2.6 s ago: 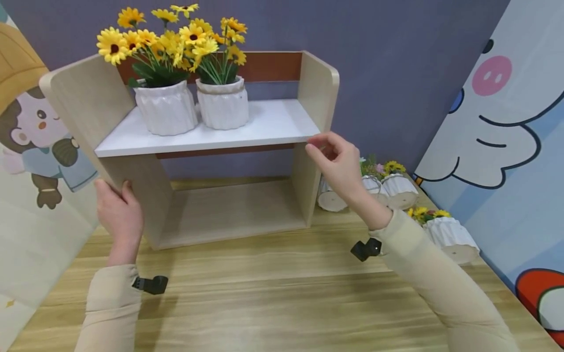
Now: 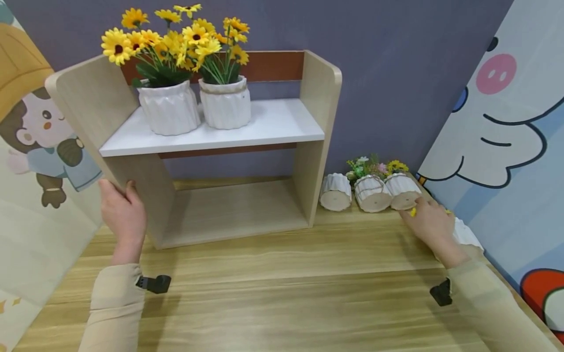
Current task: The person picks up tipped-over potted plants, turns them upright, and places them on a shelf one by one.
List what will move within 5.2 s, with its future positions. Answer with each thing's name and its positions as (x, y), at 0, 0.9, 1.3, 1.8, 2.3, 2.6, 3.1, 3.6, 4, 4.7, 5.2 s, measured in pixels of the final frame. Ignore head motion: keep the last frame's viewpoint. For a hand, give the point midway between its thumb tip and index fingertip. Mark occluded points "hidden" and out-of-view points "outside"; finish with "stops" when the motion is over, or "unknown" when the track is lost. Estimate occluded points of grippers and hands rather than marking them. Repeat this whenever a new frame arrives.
white pot with yellow and mixed flowers: (464, 234) (445, 241) (442, 237) (440, 235) (442, 234) (438, 228) (434, 226) (429, 227) (430, 232) stops
right hand: (413, 206) (438, 223) (442, 226) (446, 227) (449, 229) (444, 225) (443, 224) (440, 230) (444, 234) (445, 230) (448, 225)

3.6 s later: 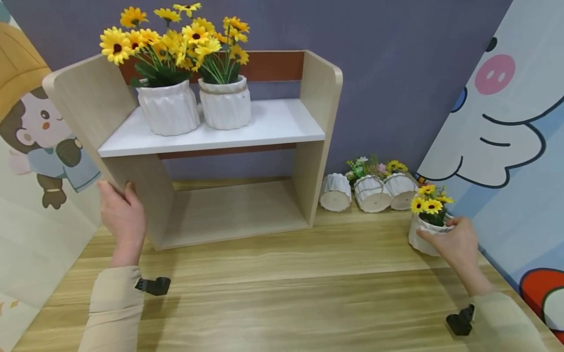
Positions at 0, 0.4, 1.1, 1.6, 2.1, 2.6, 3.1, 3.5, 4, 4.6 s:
white pot with yellow and mixed flowers: (429, 227) (430, 233) (432, 235) (431, 232) (421, 217) (401, 203) (379, 189) (360, 176) (329, 157) (302, 129)
right hand: (440, 230) (444, 234) (444, 230) (447, 225) (440, 210) (415, 199) (394, 180) (368, 168) (338, 147) (310, 112)

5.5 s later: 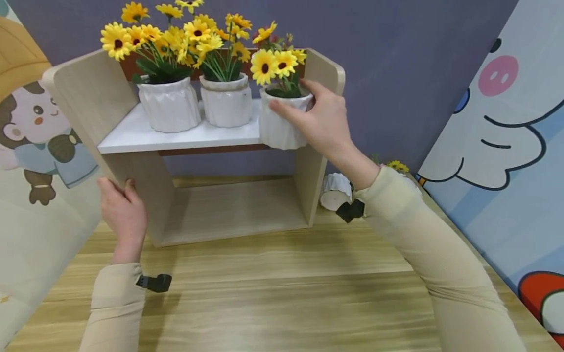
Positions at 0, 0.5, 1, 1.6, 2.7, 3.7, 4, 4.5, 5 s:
white pot with yellow and mixed flowers: (284, 108) (278, 100) (274, 94) stops
right hand: (289, 89) (282, 80) (279, 73) (277, 72) (294, 90) (349, 128) (349, 140) (347, 163) (341, 169)

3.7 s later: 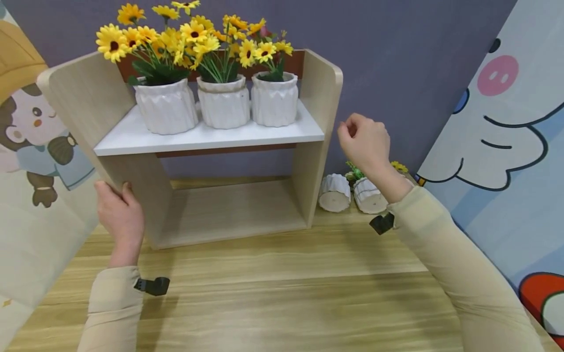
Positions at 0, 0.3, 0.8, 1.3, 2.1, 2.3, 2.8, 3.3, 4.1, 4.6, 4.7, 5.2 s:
white pot with red succulent: (334, 193) (334, 193) (334, 193) (334, 193) (333, 193) (333, 193) (336, 194) (339, 200) (342, 212) stops
right hand: (347, 128) (347, 140) (345, 163) (340, 170) (335, 179) (336, 178) (338, 184) (345, 194) (356, 212) (350, 206) stops

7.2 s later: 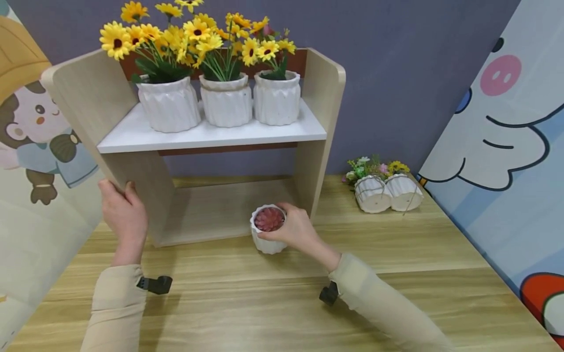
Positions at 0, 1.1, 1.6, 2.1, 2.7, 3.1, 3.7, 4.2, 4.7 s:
white pot with red succulent: (269, 229) (237, 221) (223, 216) (214, 210) (208, 206) stops
right hand: (268, 221) (234, 217) (219, 208) (210, 202) (204, 199) (202, 195) (215, 197) (230, 207) (238, 216)

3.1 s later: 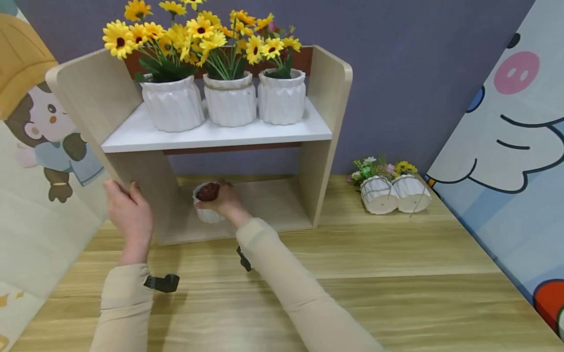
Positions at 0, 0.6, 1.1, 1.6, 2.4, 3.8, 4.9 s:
right hand: (206, 194) (219, 196) (234, 207) (242, 216) (274, 221) (356, 190) (370, 184)

